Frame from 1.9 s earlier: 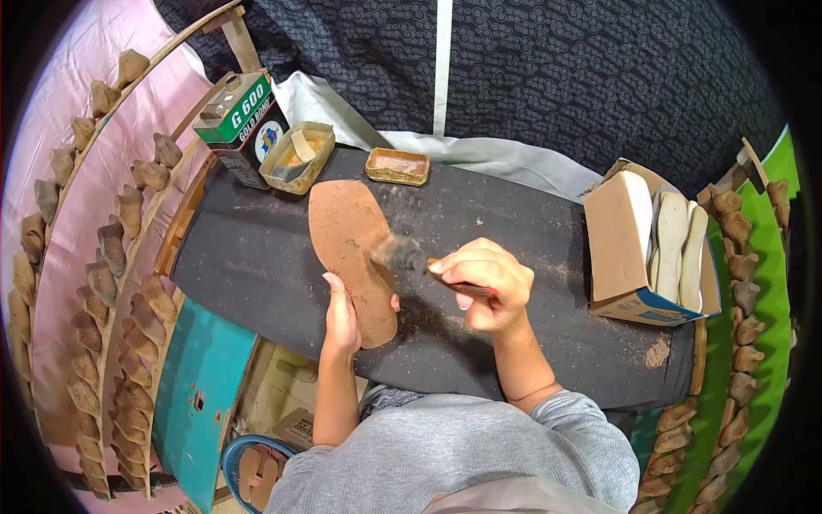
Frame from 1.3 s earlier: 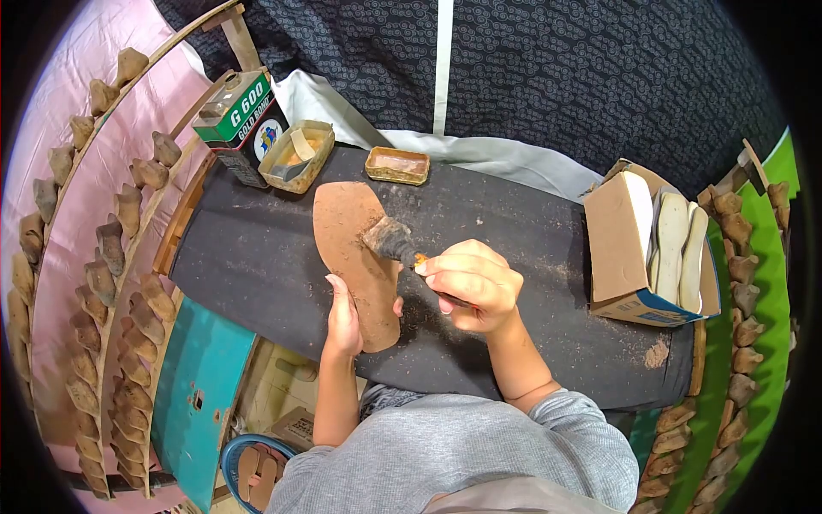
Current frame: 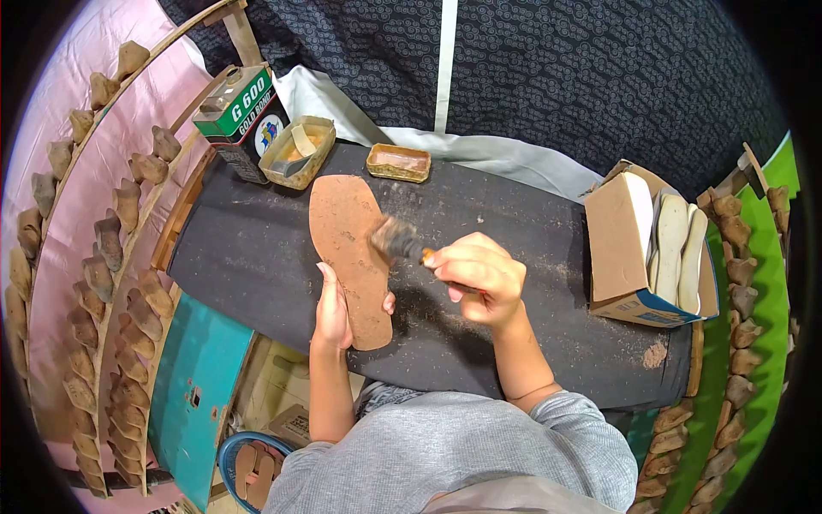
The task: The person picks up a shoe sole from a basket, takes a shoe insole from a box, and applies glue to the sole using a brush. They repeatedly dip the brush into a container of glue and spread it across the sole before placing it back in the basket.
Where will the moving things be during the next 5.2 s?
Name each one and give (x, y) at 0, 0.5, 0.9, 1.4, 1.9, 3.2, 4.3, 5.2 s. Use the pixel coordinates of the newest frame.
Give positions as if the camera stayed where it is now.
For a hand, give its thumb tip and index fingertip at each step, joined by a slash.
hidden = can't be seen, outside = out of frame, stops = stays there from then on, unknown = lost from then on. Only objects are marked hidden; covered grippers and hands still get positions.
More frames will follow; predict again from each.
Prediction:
brown shoe sole: (355, 261) (355, 261) (347, 261) (349, 258) (348, 258) (338, 242) (346, 249) (337, 245)
red-handled glue brush: (425, 256) (428, 246) (422, 268) (400, 277) (402, 279) (400, 283) (416, 265) (395, 276)
left hand: (314, 260)/(376, 253) (316, 261)/(376, 252) (311, 262)/(368, 252) (312, 262)/(368, 243) (314, 263)/(369, 247) (309, 251)/(344, 217) (311, 255)/(358, 225) (308, 254)/(344, 221)
right hand: (438, 279)/(438, 271) (444, 273)/(443, 262) (438, 290)/(433, 279) (415, 303)/(411, 295) (418, 298)/(413, 286) (403, 308)/(408, 290) (420, 272)/(424, 250) (401, 307)/(397, 285)

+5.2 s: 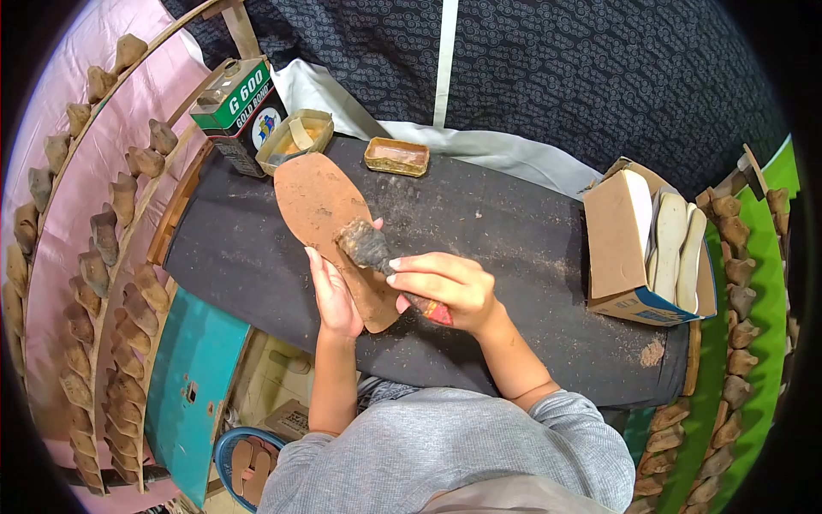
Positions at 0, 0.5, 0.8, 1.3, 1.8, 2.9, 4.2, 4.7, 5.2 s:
brown shoe sole: (334, 238) (322, 235) (319, 238) (312, 235) (312, 238) (303, 232) (326, 236) (316, 238) (340, 239)
red-handled glue brush: (392, 270) (395, 279) (399, 304) (401, 306) (397, 305) (386, 294) (398, 280) (400, 314) (397, 299)
left hand: (304, 247)/(341, 214) (286, 246)/(325, 208) (283, 246)/(326, 209) (276, 249)/(318, 208) (279, 248)/(312, 207) (271, 247)/(306, 204) (290, 245)/(331, 208) (278, 245)/(316, 205) (309, 243)/(351, 211)
right hand: (398, 301)/(395, 279) (402, 307)/(398, 284) (407, 325)/(395, 305) (403, 331)/(395, 308) (401, 328)/(393, 310) (387, 309)/(383, 294) (406, 288)/(397, 275) (411, 326)/(399, 316) (404, 313)/(392, 298)

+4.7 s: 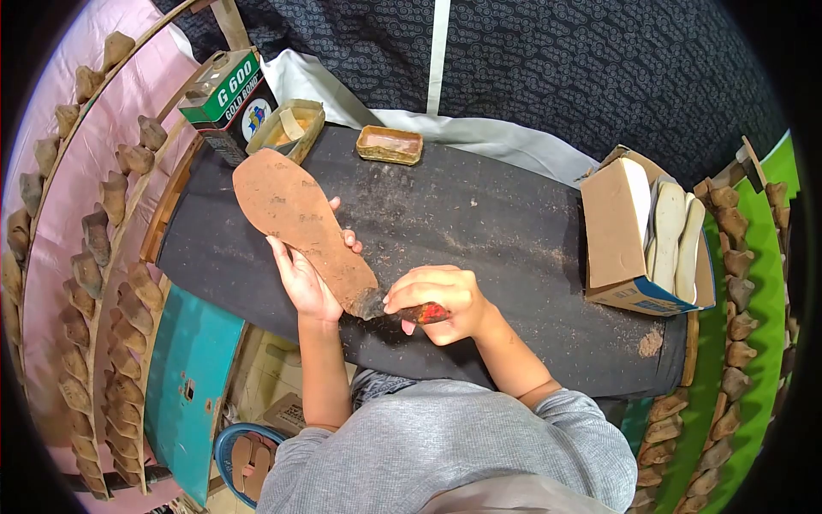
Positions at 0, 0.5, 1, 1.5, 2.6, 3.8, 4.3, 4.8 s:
brown shoe sole: (307, 230) (331, 230) (310, 224) (324, 224) (342, 240) (328, 238) (331, 238) (348, 220)
red-handled glue brush: (394, 307) (390, 292) (398, 304) (407, 299) (418, 138) (414, 136) (430, 120) (459, 151)
left hand: (268, 238)/(306, 196) (300, 235)/(342, 201) (270, 233)/(308, 192) (288, 234)/(335, 197) (309, 239)/(351, 218) (299, 241)/(334, 220) (299, 238)/(340, 217) (315, 223)/(358, 197)
right hand: (406, 319)/(393, 309) (399, 306)/(385, 291) (409, 315)/(398, 308) (411, 313)/(405, 298) (425, 145)/(425, 133) (415, 138)/(414, 135) (436, 123)/(435, 117) (497, 142)/(475, 139)

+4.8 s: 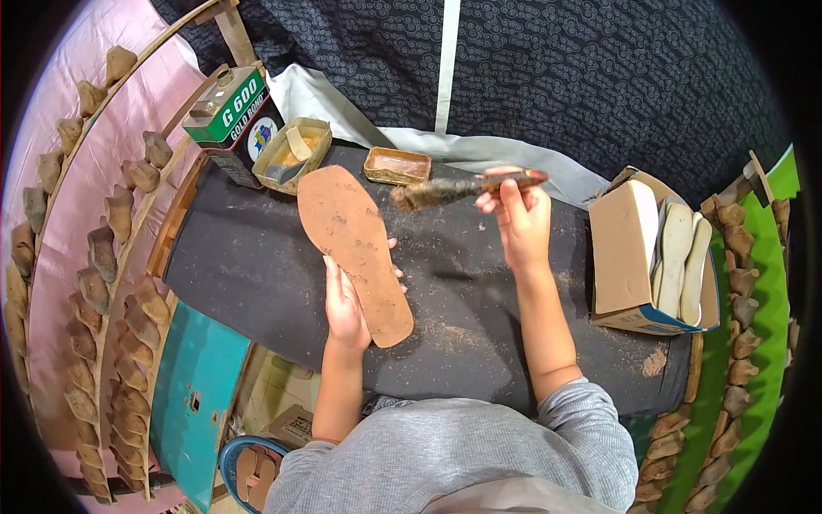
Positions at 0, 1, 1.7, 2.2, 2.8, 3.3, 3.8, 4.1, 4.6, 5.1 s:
brown shoe sole: (357, 253) (331, 269) (314, 264) (318, 268) (301, 270) (298, 270) stops
red-handled glue brush: (470, 188) (419, 309) (419, 325) (415, 322) (422, 332) (420, 345) (440, 317) (420, 341) (419, 347) (427, 335)
left hand: (324, 256)/(366, 229) (297, 286)/(337, 243) (281, 282)/(307, 238) (281, 282)/(309, 239) (267, 283)/(295, 238) (266, 278)/(287, 235) (265, 282)/(285, 239) (267, 282)/(289, 239) (262, 292)/(281, 245) (264, 292)/(283, 246)
right hand: (509, 180)/(486, 173) (421, 328)/(424, 309) (423, 343)/(424, 323) (421, 341)/(420, 323) (427, 351)/(425, 334) (430, 357)/(424, 345) (447, 329)/(446, 316) (428, 353)/(424, 340) (428, 360)/(420, 348) (440, 347)/(431, 333)

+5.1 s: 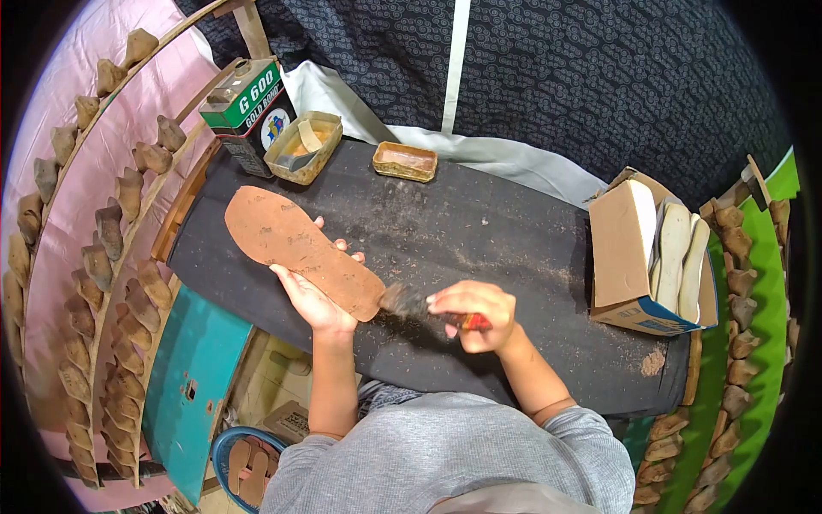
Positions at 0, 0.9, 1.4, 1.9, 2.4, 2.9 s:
brown shoe sole: (303, 251) (336, 258) (346, 268) (353, 260) (391, 271) (379, 349)
red-handled glue brush: (432, 310) (461, 223) (421, 155) (430, 166) stops
left hand: (272, 267)/(295, 223) (305, 261)/(336, 229) (317, 272)/(352, 245) (324, 262)/(364, 241) (359, 274)/(404, 263) (382, 381)/(336, 337)
right hand: (444, 324)/(436, 308) (474, 235)/(472, 221) (426, 161)/(427, 153) (440, 177)/(448, 162) (411, 281)/(405, 264) (403, 363)/(408, 334)

